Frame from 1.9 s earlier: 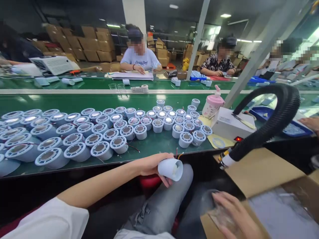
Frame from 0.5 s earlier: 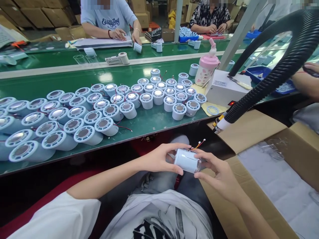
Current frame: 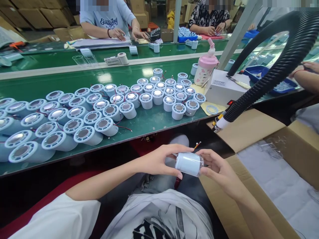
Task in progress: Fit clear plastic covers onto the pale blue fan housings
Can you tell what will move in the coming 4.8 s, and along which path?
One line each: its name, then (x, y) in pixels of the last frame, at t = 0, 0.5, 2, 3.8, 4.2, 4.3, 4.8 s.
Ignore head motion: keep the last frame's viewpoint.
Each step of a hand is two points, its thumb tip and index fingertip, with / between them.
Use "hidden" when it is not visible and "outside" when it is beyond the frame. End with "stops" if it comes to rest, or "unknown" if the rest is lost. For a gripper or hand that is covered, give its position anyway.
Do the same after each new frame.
pale blue fan housing: (188, 164) (189, 165) (191, 169) (152, 76) stops
pale blue fan housing: (128, 110) (128, 110) (128, 110) (137, 127) (163, 154) (168, 165) (180, 158)
clear plastic cover: hidden hidden hidden hidden (189, 160) (187, 152) (191, 163)
left hand: (183, 182)/(196, 151) (183, 183)/(197, 152) (183, 183)/(196, 153) (140, 130)/(136, 120) (168, 141)/(167, 150) (177, 151)/(174, 160) (186, 174)/(189, 151)
right hand: (199, 167)/(196, 156) (201, 155)/(195, 159) (197, 179)/(192, 158) unknown

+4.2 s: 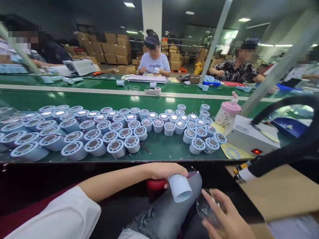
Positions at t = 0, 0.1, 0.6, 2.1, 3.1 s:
pale blue fan housing: (179, 187) (185, 202) (205, 198) (214, 211) (219, 207)
clear plastic cover: (208, 206) (206, 194) (211, 211) (214, 215) (224, 220)
left hand: (188, 174)/(184, 183) (196, 189)/(190, 199) (204, 222)/(209, 193) (201, 236)/(218, 197) (202, 230)/(215, 194)
right hand: (205, 215)/(199, 194) (205, 206)/(197, 188) (211, 204)/(209, 218) (223, 212)/(216, 204) (236, 215)/(228, 208)

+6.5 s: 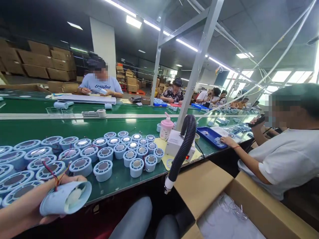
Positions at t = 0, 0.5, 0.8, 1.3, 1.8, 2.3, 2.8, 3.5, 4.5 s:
pale blue fan housing: (67, 198) (85, 217) (98, 231) outside outside outside outside outside outside

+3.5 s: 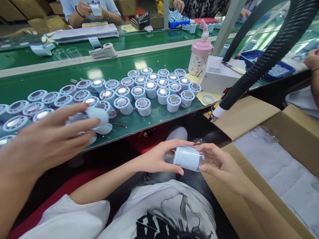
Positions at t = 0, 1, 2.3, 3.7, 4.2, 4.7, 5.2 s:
pale blue fan housing: (187, 158) (188, 159) (186, 160) (111, 62) (118, 61) stops
pale blue fan housing: (143, 106) (143, 106) (143, 106) (143, 106) (138, 108) (158, 134) (173, 151)
left hand: (185, 177)/(194, 146) (182, 179)/(196, 148) (185, 174)/(190, 145) (124, 59)/(120, 56) (151, 114)/(138, 113) (156, 118)/(166, 128) (183, 154)/(182, 148)
right hand: (199, 165)/(195, 151) (199, 144)/(192, 160) (196, 177)/(197, 154) unknown

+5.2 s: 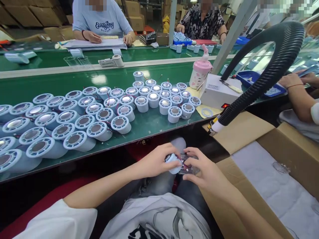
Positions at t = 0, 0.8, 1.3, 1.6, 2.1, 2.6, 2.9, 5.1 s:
pale blue fan housing: (173, 163) (183, 163) (185, 168) (185, 170) (186, 170) (187, 171) (185, 165) (132, 74)
clear plastic cover: (189, 165) (192, 166) (191, 169) (190, 170) (190, 171) (190, 172) (189, 165) hidden
pale blue fan housing: hidden hidden (138, 120) (138, 120) (138, 120) (138, 120) (138, 120) (164, 151)
left hand: (183, 167)/(182, 161) (184, 176)/(187, 151) (182, 186)/(192, 153) (182, 188)/(193, 155) (181, 189)/(193, 157) (182, 188)/(193, 159) (184, 178)/(188, 152) (169, 137)/(171, 144)
right hand: (186, 170)/(185, 170) (193, 177)/(190, 162) (196, 178)/(194, 159) (197, 172)/(194, 160) (198, 161)/(192, 168) (195, 157)/(190, 181) (197, 172)/(194, 159) (203, 172)/(198, 155)

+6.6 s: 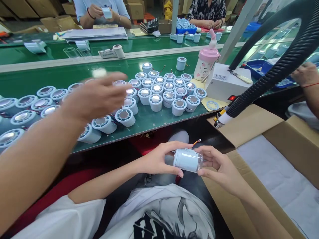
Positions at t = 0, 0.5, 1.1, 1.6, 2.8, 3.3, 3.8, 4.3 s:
pale blue fan housing: (186, 160) (187, 163) (189, 165) (187, 161) hidden (118, 66) stops
pale blue fan housing: (125, 117) (125, 117) (125, 117) (125, 117) (125, 117) (125, 117) (145, 139) (171, 157)
left hand: (184, 180)/(193, 147) (182, 182)/(195, 150) (182, 184)/(196, 151) (186, 171)/(192, 147) unknown
right hand: (196, 171)/(195, 153) (199, 158)/(194, 154) (200, 148)/(191, 170) (195, 177)/(197, 158) (286, 183)/(284, 183) unknown

